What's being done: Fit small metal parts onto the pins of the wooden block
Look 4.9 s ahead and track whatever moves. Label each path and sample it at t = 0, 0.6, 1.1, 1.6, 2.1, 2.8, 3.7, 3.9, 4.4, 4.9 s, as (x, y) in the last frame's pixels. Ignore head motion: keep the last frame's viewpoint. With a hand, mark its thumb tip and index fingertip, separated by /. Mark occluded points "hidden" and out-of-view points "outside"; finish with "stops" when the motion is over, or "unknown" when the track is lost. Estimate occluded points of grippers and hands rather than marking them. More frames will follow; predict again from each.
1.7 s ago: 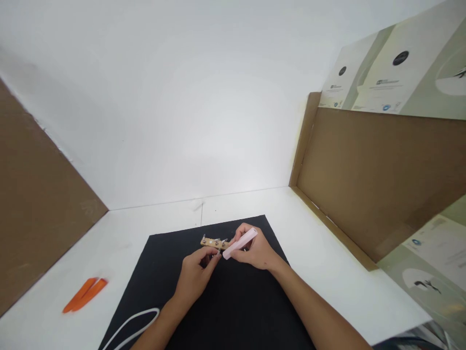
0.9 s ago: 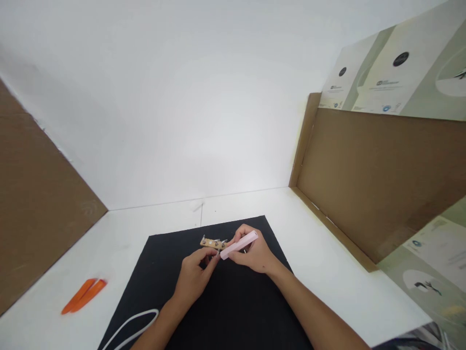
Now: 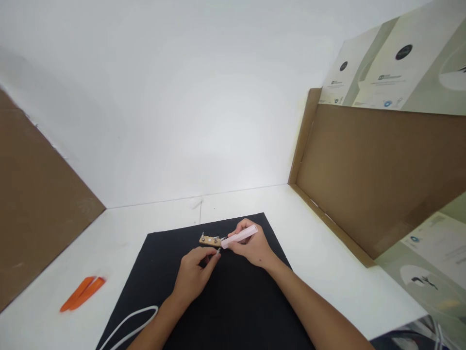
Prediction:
left hand: (217, 255)/(217, 255) (217, 254)/(218, 255) (217, 254)/(217, 255) (218, 255)/(218, 255) (218, 255)/(218, 255) (218, 254)/(218, 254) (217, 254)/(218, 254) (216, 251)/(218, 252) (208, 241)/(208, 242) (208, 238)/(207, 237)
right hand: (229, 245)/(237, 236) (228, 249)/(237, 236) (229, 245)/(237, 234) (231, 240)/(239, 231) (229, 250)/(236, 238) (228, 249)/(236, 238) (229, 246)/(236, 239) (230, 244)/(237, 238) (234, 239)/(240, 234) (234, 233)/(240, 228)

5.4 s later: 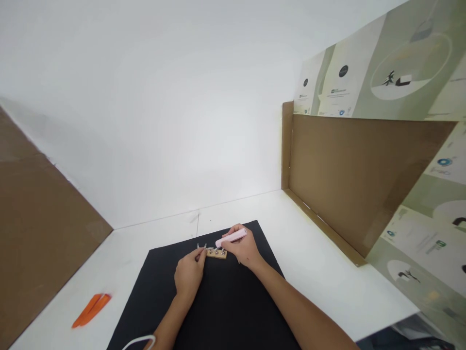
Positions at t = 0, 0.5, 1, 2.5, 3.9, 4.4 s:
left hand: (204, 250)/(205, 249) (205, 257)/(207, 257) (211, 261)/(215, 250) (213, 263)/(214, 266) (216, 262)/(209, 274) (218, 264)/(216, 269)
right hand: (223, 243)/(228, 237) (223, 243)/(229, 236) (224, 243)/(229, 236) (223, 243)/(231, 223) (226, 245)/(234, 231) (227, 244)/(235, 231)

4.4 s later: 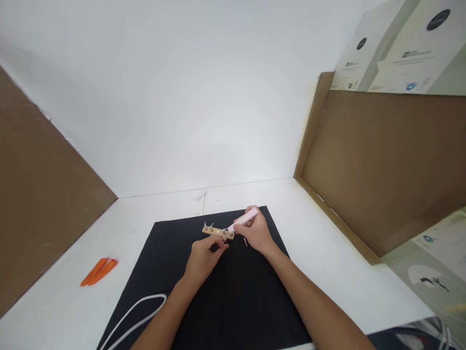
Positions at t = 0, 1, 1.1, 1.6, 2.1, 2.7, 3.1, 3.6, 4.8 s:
left hand: (226, 244)/(223, 249) (228, 246)/(233, 244) (227, 246)/(232, 244) (227, 246)/(233, 245) (227, 246)/(234, 245) (225, 245)/(232, 244) (224, 245)/(231, 244) (225, 245)/(232, 244) (222, 248)/(229, 247)

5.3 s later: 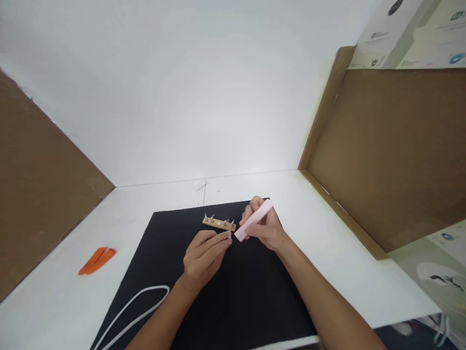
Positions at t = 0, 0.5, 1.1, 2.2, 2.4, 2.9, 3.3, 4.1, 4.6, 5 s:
left hand: (225, 243)/(233, 240) (227, 241)/(232, 238) (231, 240)/(234, 236) (227, 231)/(228, 231) (226, 230)/(227, 231) (226, 230)/(226, 231) (226, 230)/(225, 231) (219, 223)/(219, 224) (221, 233)/(221, 237) (228, 238)/(231, 223)
right hand: (244, 230)/(256, 212) (243, 223)/(256, 207) (241, 220)/(256, 206) (238, 222)/(248, 212) (236, 228)/(247, 216) (235, 227)/(246, 217) (235, 226)/(246, 217) (242, 217)/(246, 216) (242, 218)/(243, 209) (240, 221)/(238, 216)

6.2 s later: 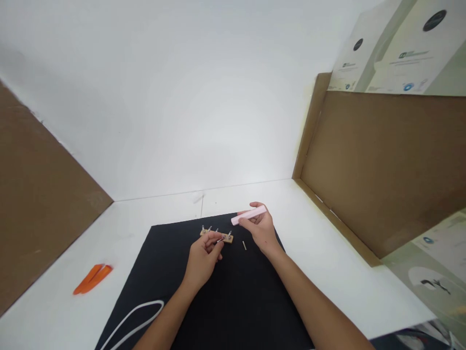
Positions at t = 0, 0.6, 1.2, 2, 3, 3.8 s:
pink pen-shaped tool: (248, 215) (242, 223) (245, 223) (245, 225) (244, 221) (246, 218)
right hand: (241, 218)/(251, 206) (234, 230)/(242, 220) (236, 228)/(240, 222) (236, 231)/(239, 226) (237, 227)/(240, 215) (232, 240)/(234, 233)

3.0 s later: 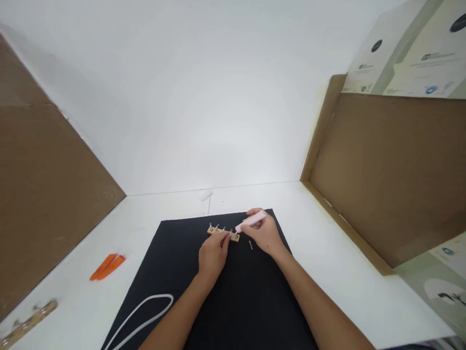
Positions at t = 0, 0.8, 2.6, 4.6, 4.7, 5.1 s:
wooden block with pins: (29, 324) (29, 324) hidden hidden hidden (66, 299)
right hand: (245, 226)/(248, 215) (239, 238)/(241, 231) outside unknown

